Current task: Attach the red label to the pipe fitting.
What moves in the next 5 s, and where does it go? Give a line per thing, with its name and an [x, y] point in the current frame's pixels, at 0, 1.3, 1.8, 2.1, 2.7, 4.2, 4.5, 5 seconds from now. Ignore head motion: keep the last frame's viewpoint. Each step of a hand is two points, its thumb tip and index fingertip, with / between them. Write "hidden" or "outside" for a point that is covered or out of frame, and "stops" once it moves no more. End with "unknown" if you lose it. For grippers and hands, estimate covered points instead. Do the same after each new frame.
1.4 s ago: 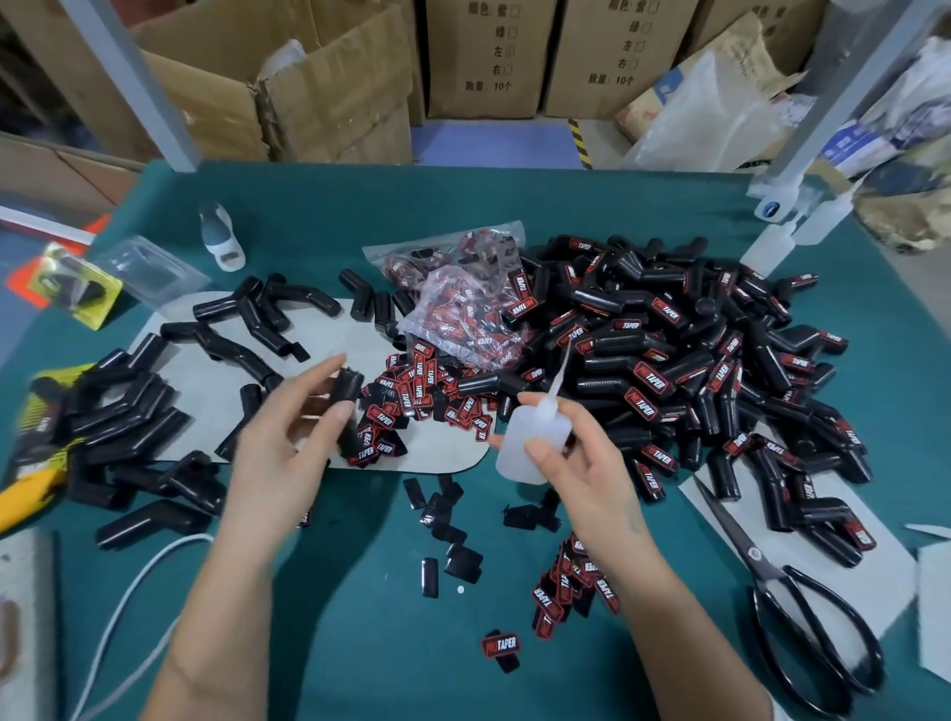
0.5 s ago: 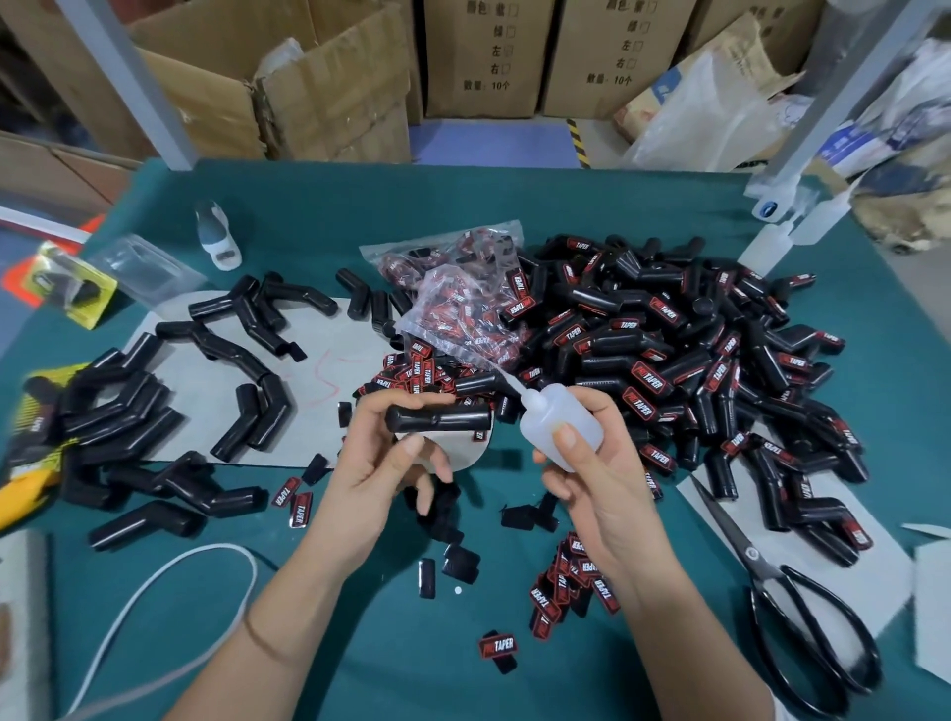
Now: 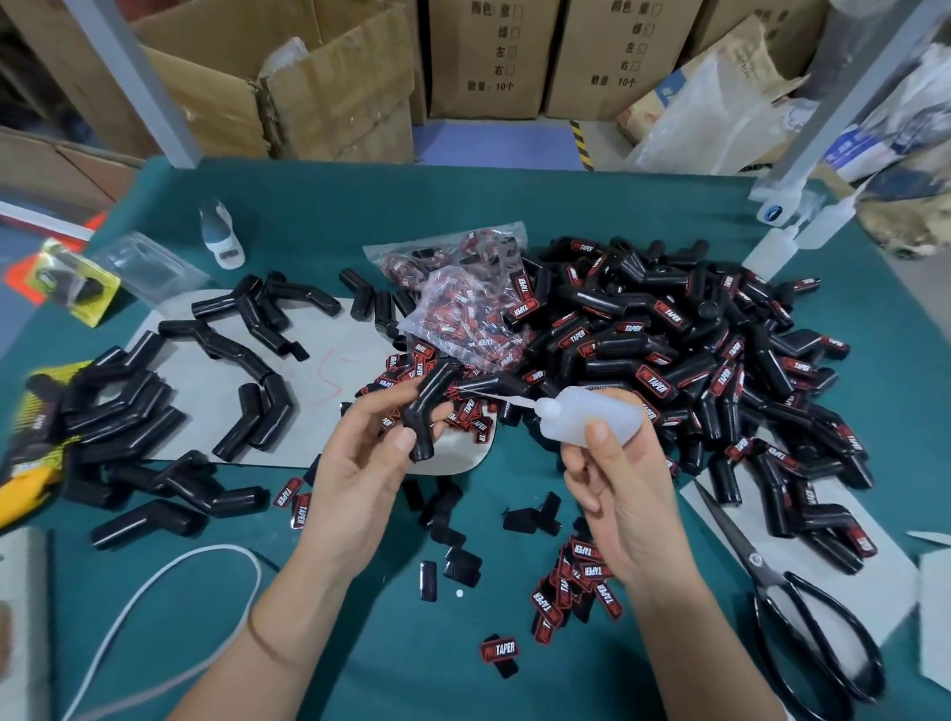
black angled pipe fitting: [422, 407] [441, 446] [434, 454] stops
white glue squeeze bottle: [588, 418] [617, 432] [613, 455] [612, 461] [612, 466] stops
left hand: [406, 428]/[416, 393] [452, 468]/[437, 391] [436, 468]/[437, 394] [432, 471]/[436, 395] [434, 472]/[441, 397] [439, 464]/[440, 399] [438, 465]/[442, 400] [433, 470]/[443, 402]
right hand: [592, 416]/[581, 398] [619, 425]/[611, 397] [610, 446]/[612, 415] [609, 453]/[617, 421] [607, 456]/[620, 423] stops

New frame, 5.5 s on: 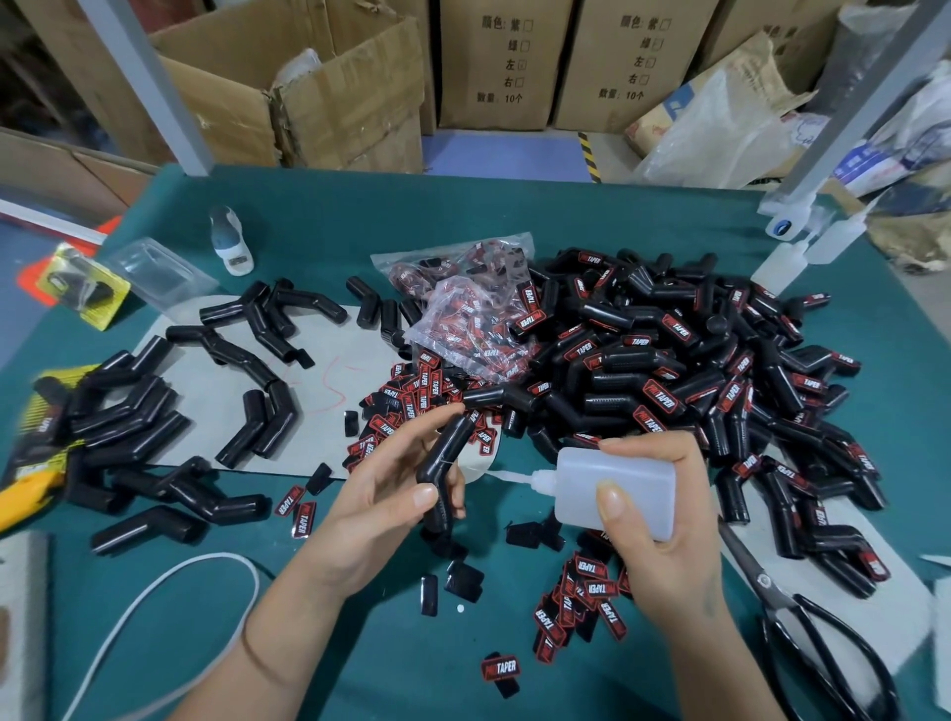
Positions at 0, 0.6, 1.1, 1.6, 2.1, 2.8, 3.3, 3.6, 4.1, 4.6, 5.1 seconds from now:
white glue squeeze bottle: [612, 492] [616, 491] [617, 490] [622, 487] [626, 488] [626, 490] [634, 484] [635, 482] [635, 484] [632, 488] [617, 498]
right hand: [608, 480]/[617, 444] [608, 482]/[617, 446] [610, 479]/[620, 441] [614, 476]/[625, 441] [618, 476]/[632, 441] [619, 477]/[634, 440] [627, 474]/[641, 438] [629, 473]/[644, 436] [629, 473]/[645, 438] [622, 476]/[639, 440] [607, 488]/[618, 451]

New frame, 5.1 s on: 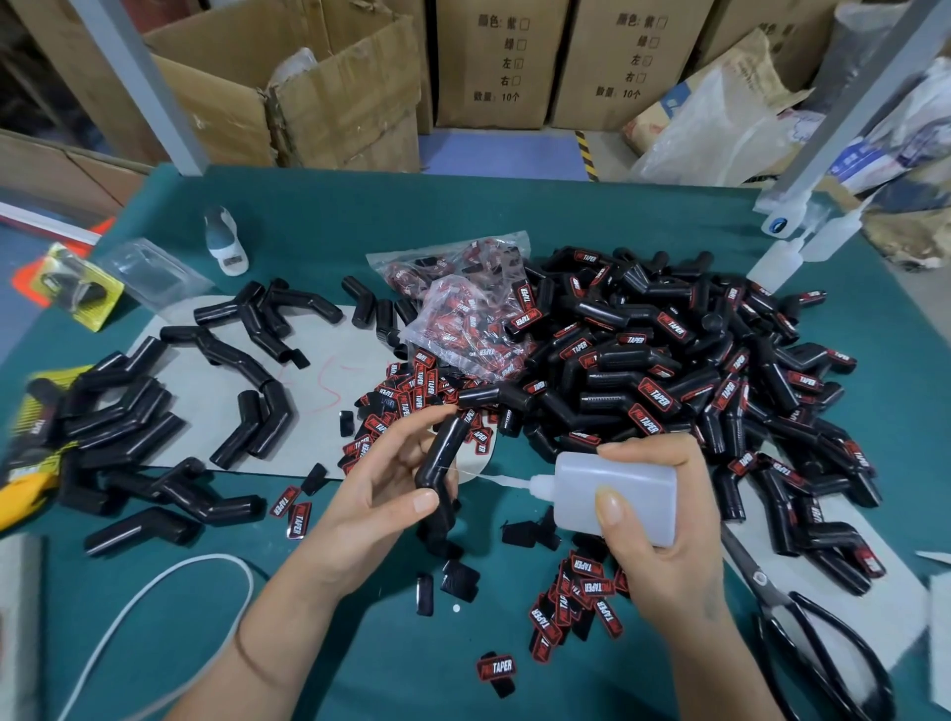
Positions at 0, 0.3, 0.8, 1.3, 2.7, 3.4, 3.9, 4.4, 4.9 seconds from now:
white glue squeeze bottle: [612, 498] [612, 498] [618, 494] [622, 490] [626, 492] [630, 490] [639, 482] stops
right hand: [602, 488]/[613, 451] [603, 488]/[614, 449] [608, 483]/[620, 445] [611, 480]/[623, 442] [616, 480]/[629, 445] [622, 475]/[637, 440] [631, 472]/[648, 436] stops

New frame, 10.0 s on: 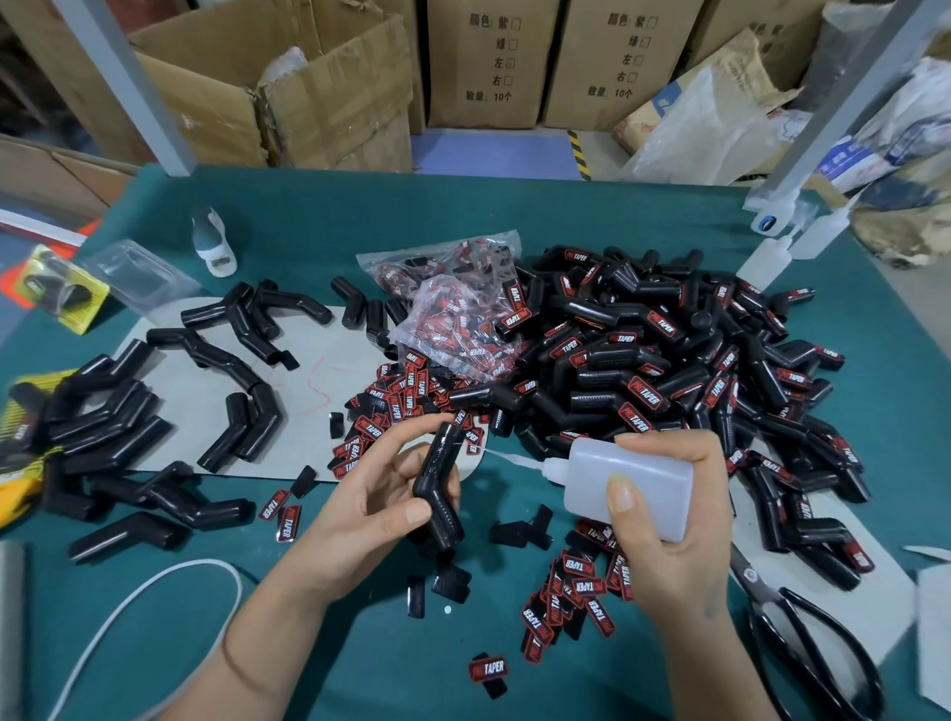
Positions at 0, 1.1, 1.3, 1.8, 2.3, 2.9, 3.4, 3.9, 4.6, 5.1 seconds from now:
black angled pipe fitting: [432, 483] [431, 481] [431, 481] [433, 482] [432, 484] [408, 443] [383, 424] [405, 434] [417, 439] [397, 427]
white glue squeeze bottle: [626, 488] [608, 498] [606, 499] [604, 499] [623, 489] [597, 439] [501, 462] stops
red label with black backing: [536, 537] [536, 537] [536, 537] [536, 537] [536, 537] [536, 537] [536, 537] [536, 537] [525, 528] [517, 522]
left hand: [430, 500]/[447, 423] [427, 500]/[447, 420] [428, 498]/[446, 418] [432, 500]/[447, 420] [439, 499]/[445, 418] [414, 457]/[402, 389] [394, 430]/[378, 376] [415, 448]/[402, 386] [417, 448]/[419, 397] [374, 428]/[407, 406]
right hand: [616, 478]/[635, 439] [598, 487]/[612, 448] [597, 489]/[611, 450] [594, 490]/[607, 448] [614, 479]/[630, 443] [597, 437]/[607, 414] [482, 467]/[502, 450] [549, 489]/[554, 483] [529, 525]/[535, 525] [519, 512]/[513, 500]

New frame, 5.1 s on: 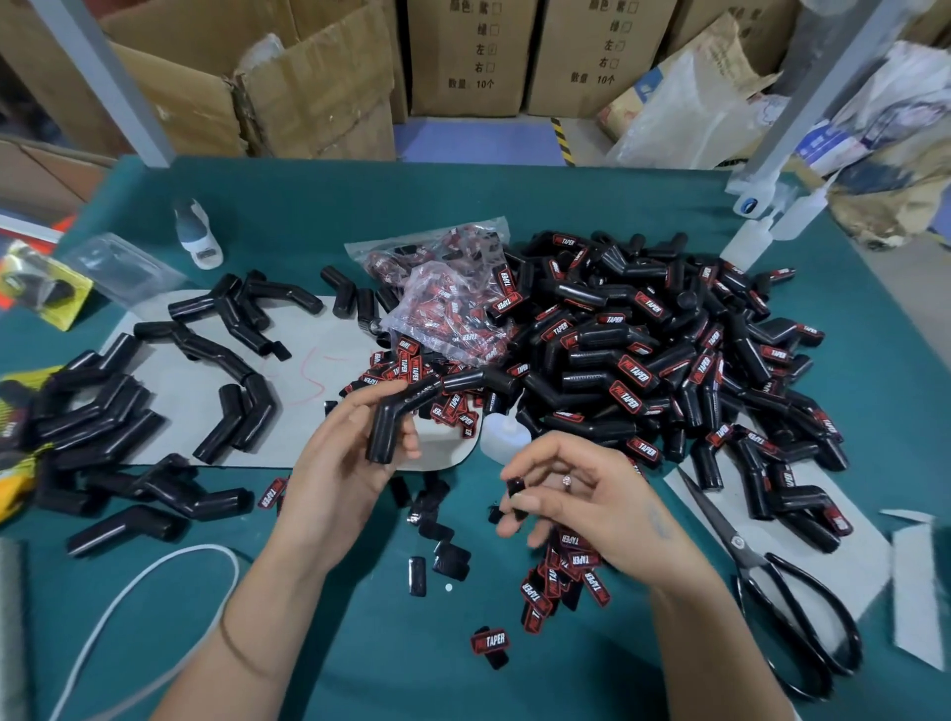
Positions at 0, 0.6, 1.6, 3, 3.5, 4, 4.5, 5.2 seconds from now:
black angled pipe fitting: [394, 412] [379, 400] [391, 404] [408, 442] stops
red label with black backing: [516, 495] [474, 478] [448, 400] [429, 467] stops
left hand: [371, 413]/[403, 391] [403, 424]/[393, 380] [392, 407]/[396, 367] [407, 447]/[419, 404] stops
right hand: [516, 487]/[511, 476] [483, 470]/[480, 470] [457, 404]/[464, 395] [437, 463]/[445, 471] stops

